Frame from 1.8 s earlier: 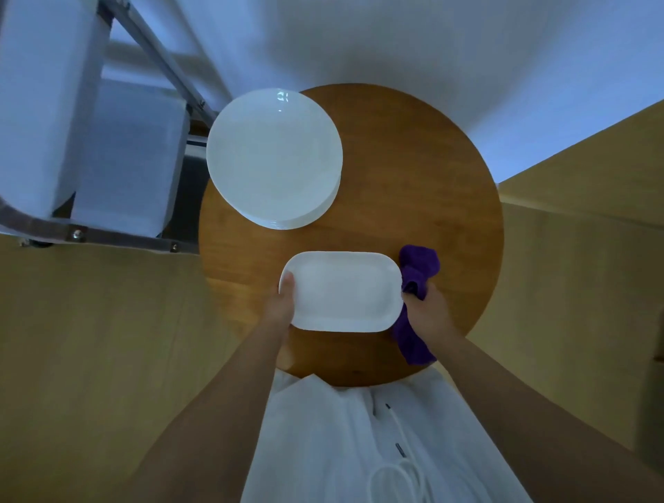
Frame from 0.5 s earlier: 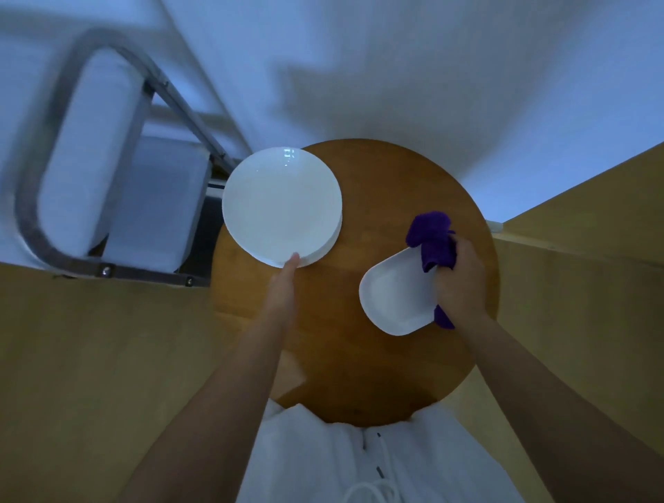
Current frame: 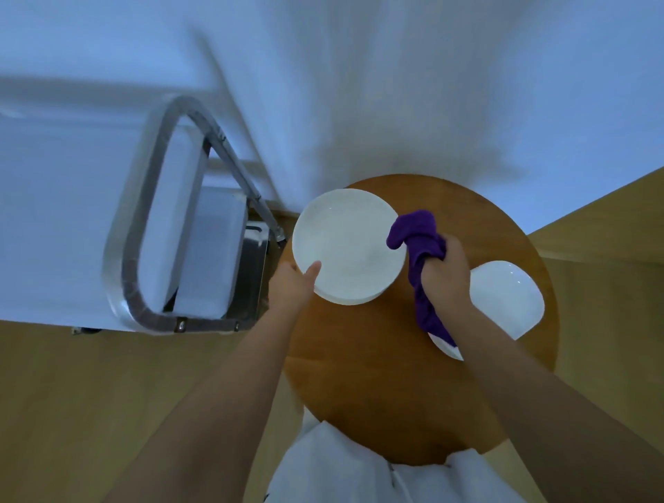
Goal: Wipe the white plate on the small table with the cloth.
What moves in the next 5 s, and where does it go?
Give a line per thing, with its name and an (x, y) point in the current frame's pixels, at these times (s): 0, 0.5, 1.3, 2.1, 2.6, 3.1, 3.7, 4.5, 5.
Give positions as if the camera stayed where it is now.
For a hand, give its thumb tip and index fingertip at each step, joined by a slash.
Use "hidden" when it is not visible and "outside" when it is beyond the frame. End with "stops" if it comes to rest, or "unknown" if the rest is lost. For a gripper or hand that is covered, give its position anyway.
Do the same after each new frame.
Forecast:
purple cloth: (422, 259) (406, 263) (433, 255) (437, 297) (415, 323) (428, 327) (402, 302) (419, 339) (462, 351)
round white plate: (349, 244) (346, 242) (352, 253) (446, 302) (425, 295) (411, 320) (389, 251) (417, 299) (428, 375)
left hand: (316, 260)/(300, 265) (304, 258)/(297, 243) (293, 246)/(302, 249) (345, 259)/(369, 265) (334, 248)/(355, 240) (374, 221)/(393, 268) (339, 262)/(324, 247) (345, 261)/(359, 255) (400, 277)/(407, 284)
right hand: (422, 245)/(428, 233) (406, 253)/(415, 240) (425, 235)/(446, 209) (406, 222)/(457, 184) (347, 302)/(347, 243) (417, 390)/(370, 355) (384, 357)/(372, 300) (413, 355)/(382, 310) (440, 341)/(396, 329)

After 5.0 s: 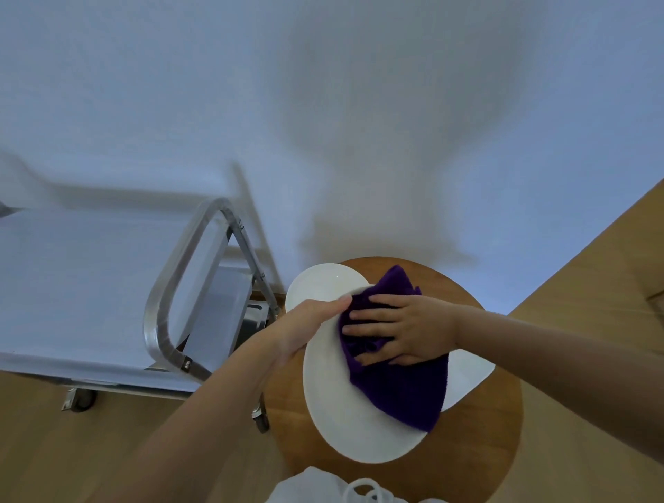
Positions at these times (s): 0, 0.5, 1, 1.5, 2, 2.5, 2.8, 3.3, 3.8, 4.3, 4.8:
purple cloth: (399, 358) (381, 337) (363, 324) (347, 335) (384, 353) (411, 363) (423, 370) (419, 274) (349, 258) (399, 307) (371, 337)
round white plate: (373, 373) (358, 325) (380, 315) (354, 309) (347, 304) (356, 309) (364, 311) (329, 277) (336, 302) (336, 293) (350, 262)
left hand: (347, 293)/(356, 304) (308, 289)/(325, 294) (327, 296)/(347, 296) (293, 279)/(310, 294) (301, 269)/(289, 269) (279, 291)/(310, 286) (292, 284)/(321, 278) (271, 244)/(293, 235) (326, 256)/(339, 269) (305, 232)/(328, 238) (336, 223)/(344, 248)
right hand: (383, 350)/(353, 343) (365, 326)/(357, 288) (336, 278)/(354, 247) (316, 393)/(305, 310) (354, 319)/(361, 282) (410, 303)/(395, 295) (421, 308)/(398, 303) (430, 228)/(421, 231) (336, 228)/(331, 201) (376, 227)/(367, 240) (387, 261)/(363, 273)

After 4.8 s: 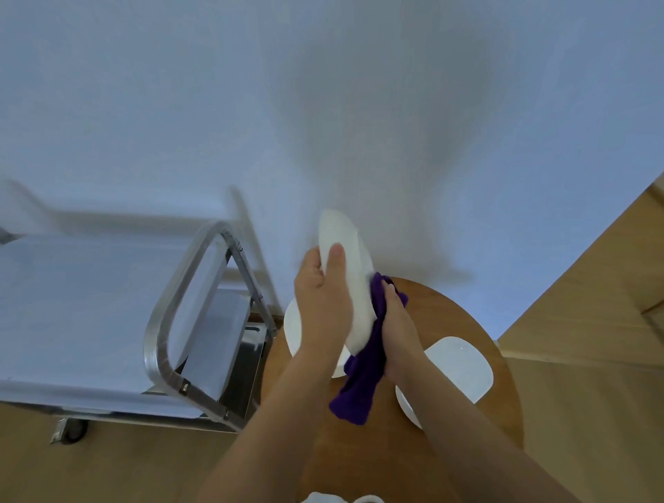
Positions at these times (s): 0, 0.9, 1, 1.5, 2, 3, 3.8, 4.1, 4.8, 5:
purple cloth: (369, 353) (398, 366) (401, 376) (408, 323) (361, 332) (402, 423) (389, 436) (381, 423) (364, 389) (359, 382)
round white plate: (347, 280) (362, 283) (355, 294) (340, 311) (355, 313) (346, 449) (351, 445) stops
round white plate: (316, 337) (316, 337) (316, 337) (316, 337) (316, 337) (316, 337) (316, 337) (316, 337) (285, 243) (283, 245)
left hand: (333, 244)/(341, 267) (318, 287)/(286, 278) (300, 290)/(312, 291) (278, 289)/(294, 296) (294, 293)/(319, 300) (296, 421)/(316, 425) (306, 431)/(308, 444) (280, 355)/(290, 359) (287, 323)/(288, 319) (288, 325)/(284, 317)
right hand: (382, 279)/(359, 291) (399, 306)/(391, 299) (394, 316)/(383, 310) (420, 271)/(410, 265) (305, 338)/(298, 312) (392, 383)/(386, 374) (382, 402)/(379, 391) (376, 389)/(372, 381) (363, 355)/(361, 346) (361, 350)/(358, 341)

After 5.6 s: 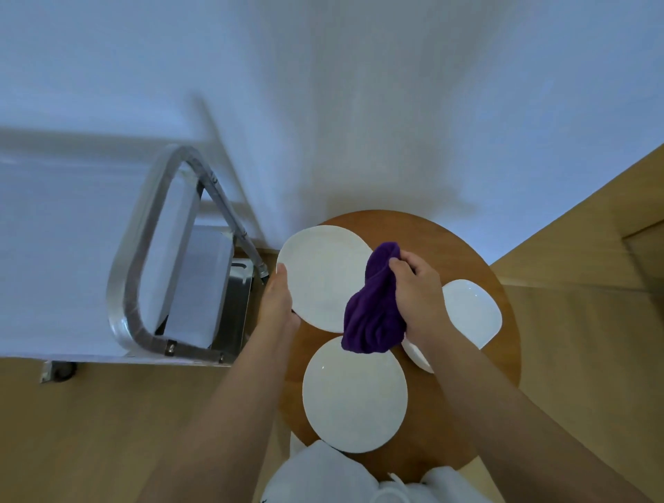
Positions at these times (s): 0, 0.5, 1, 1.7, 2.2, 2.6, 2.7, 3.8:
purple cloth: (375, 305) (413, 305) (396, 269) (424, 292) (373, 297) (362, 312) (366, 313) (438, 334)
round white plate: (329, 278) (382, 289) (431, 294) (388, 289) (403, 280) (370, 262) (369, 265) (357, 270)
left hand: (285, 260)/(295, 270) (319, 268)/(338, 268) (354, 261)/(369, 255) (322, 252)/(334, 244) (347, 230)/(362, 237) (298, 205)/(328, 230) (294, 207)/(327, 224) (256, 244)/(293, 255)
right hand: (391, 256)/(384, 249) (393, 275)/(432, 241) (370, 250)/(393, 197) (416, 296)/(422, 242) (349, 306)/(354, 221) (354, 368)/(332, 304) (362, 366)/(344, 312) (458, 266)/(438, 266)

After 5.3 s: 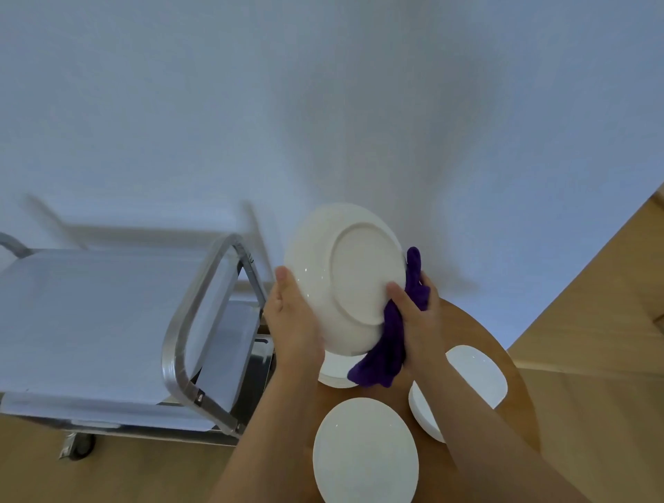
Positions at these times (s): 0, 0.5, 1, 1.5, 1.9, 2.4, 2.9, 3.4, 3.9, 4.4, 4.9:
purple cloth: (395, 332) (436, 334) (391, 344) (389, 359) (426, 364) (420, 381) (427, 323) (366, 351) (397, 376) (415, 410) (409, 413)
round white plate: (345, 278) (362, 322) (344, 299) (351, 294) (362, 313) (373, 299) (352, 324) (368, 325) (347, 388) (357, 464) (359, 461)
left hand: (285, 261)/(312, 265) (329, 274)/(349, 269) (372, 304)/(378, 292) (384, 337)/(381, 327) (360, 380)/(390, 319) (321, 300)/(289, 292) (294, 299)/(320, 301) (311, 298)/(337, 312) (295, 353)/(310, 365) (316, 422)/(322, 443) (319, 435)/(324, 453)
right hand: (387, 281)/(409, 264) (403, 272)/(398, 285) (380, 293)/(371, 296) (372, 285)/(357, 280) (411, 268)/(379, 294) (421, 325)/(398, 301) (425, 289)/(419, 275) (324, 356)/(312, 341) (390, 392)/(380, 380) (411, 395)/(407, 379) (401, 399)/(398, 383)

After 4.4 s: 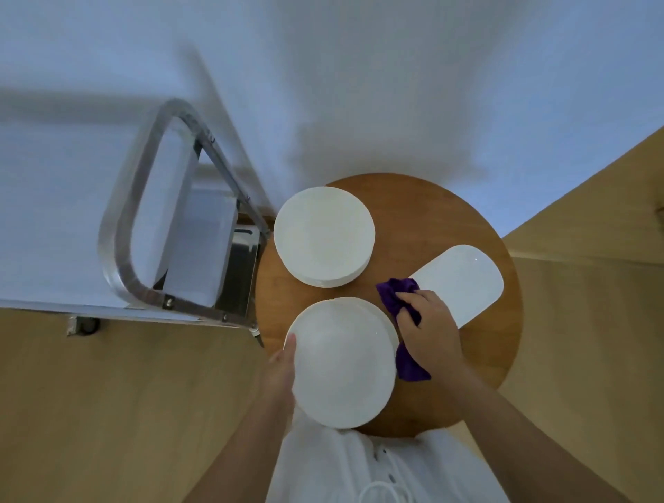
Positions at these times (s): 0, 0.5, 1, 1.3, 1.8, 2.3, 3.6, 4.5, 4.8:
purple cloth: (405, 322) (398, 323) (396, 331) (391, 323) (379, 300) (377, 293) (404, 225) (346, 267) (400, 219)
round white plate: (324, 233) (324, 233) (324, 233) (324, 233) (322, 227) (317, 219) (381, 254) (357, 241) (370, 262)
left hand: (298, 328)/(305, 344) (302, 337)/(308, 350) (315, 345)/(302, 345) (294, 294)/(286, 301) (290, 248)/(280, 241) (280, 229)/(278, 222) (298, 218)/(324, 223) (266, 176)/(302, 197) (285, 182)/(317, 203)
right hand: (402, 307)/(399, 288) (390, 309)/(389, 291) (388, 313)/(386, 295) (386, 307)/(384, 289) (375, 282)/(375, 265) (374, 274)/(372, 258) (375, 211)/(435, 180) (360, 309)/(333, 259) (400, 268)/(401, 217)

